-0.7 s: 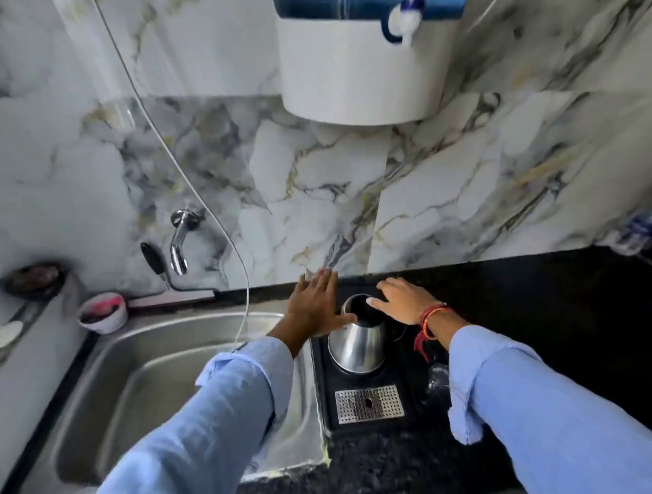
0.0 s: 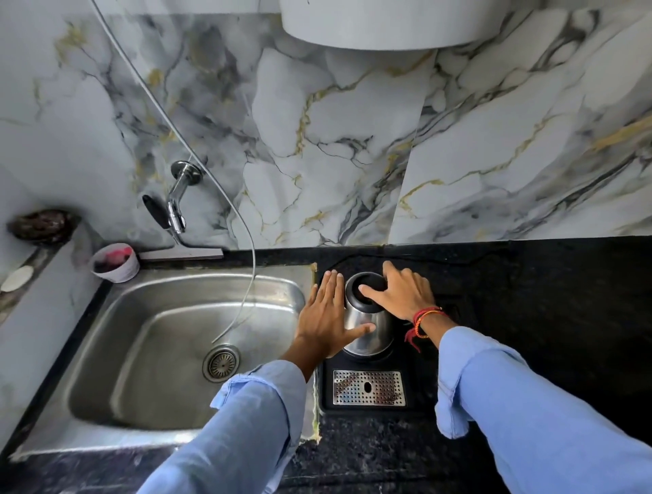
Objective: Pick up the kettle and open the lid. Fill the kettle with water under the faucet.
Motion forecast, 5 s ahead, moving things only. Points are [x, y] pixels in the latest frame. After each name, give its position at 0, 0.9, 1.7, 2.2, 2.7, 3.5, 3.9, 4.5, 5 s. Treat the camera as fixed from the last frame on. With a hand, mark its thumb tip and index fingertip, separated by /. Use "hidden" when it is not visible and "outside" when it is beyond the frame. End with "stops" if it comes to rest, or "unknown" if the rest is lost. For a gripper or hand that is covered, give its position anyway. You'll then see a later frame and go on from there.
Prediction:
steel electric kettle with black lid: [368, 317] [218, 290] [198, 285] [198, 279] [199, 277] [197, 279] [198, 278] [196, 279] [204, 281]
left hand: [374, 322]/[337, 274] [196, 287]/[175, 246] [184, 218]/[167, 232] [176, 221]/[166, 234] [178, 257]/[166, 230] [176, 258]/[165, 230] [175, 258]/[164, 229] [175, 221]/[177, 226] [173, 223]/[171, 232]
right hand: [360, 286]/[386, 276] [202, 219]/[218, 237] [199, 220]/[204, 240] [205, 214]/[208, 233] [201, 212]/[206, 233] [204, 214]/[204, 236] [204, 214]/[205, 237] [203, 213]/[208, 238] [210, 218]/[214, 238]

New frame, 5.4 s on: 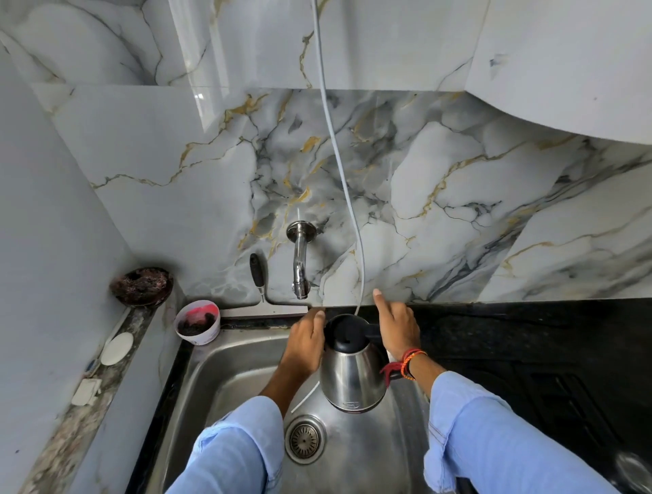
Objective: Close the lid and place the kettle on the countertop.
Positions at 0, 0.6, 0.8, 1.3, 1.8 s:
steel electric kettle with black lid: [352, 366] [382, 361] [403, 371] [540, 417] [551, 405]
left hand: [321, 316]/[326, 314] [396, 341]/[352, 290] [425, 351]/[377, 298] [569, 399]/[494, 344] [584, 396]/[514, 348]
right hand: [377, 291]/[379, 322] [408, 275]/[416, 313] [437, 284]/[445, 324] [559, 331]/[572, 370] [565, 333]/[574, 361]

